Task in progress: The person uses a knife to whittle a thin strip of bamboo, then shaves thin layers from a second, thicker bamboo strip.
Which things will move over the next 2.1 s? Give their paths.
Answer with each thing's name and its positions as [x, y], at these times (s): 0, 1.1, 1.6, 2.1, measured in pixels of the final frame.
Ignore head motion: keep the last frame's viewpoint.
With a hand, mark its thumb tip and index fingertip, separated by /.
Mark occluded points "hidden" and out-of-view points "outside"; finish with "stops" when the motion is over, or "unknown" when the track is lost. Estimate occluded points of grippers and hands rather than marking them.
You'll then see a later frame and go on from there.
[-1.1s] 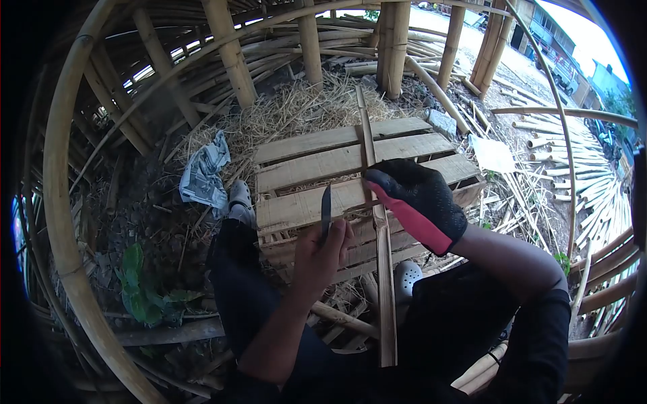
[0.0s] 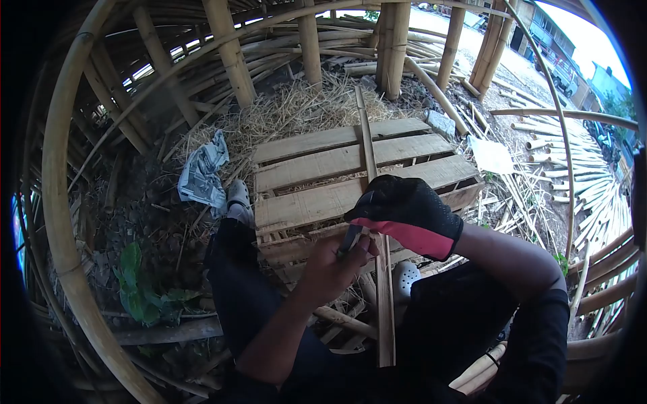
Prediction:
knife: [348, 240] [322, 215] [348, 229] [349, 224]
thin bamboo strip: [375, 240] [369, 196] [383, 239] [374, 207]
left hand: [366, 240]/[373, 255] [333, 223]/[348, 234] [346, 229]/[364, 245] [360, 236]/[375, 247]
right hand: [363, 225]/[355, 213] [373, 190]/[372, 164] [370, 219]/[359, 201] [381, 189]/[375, 173]

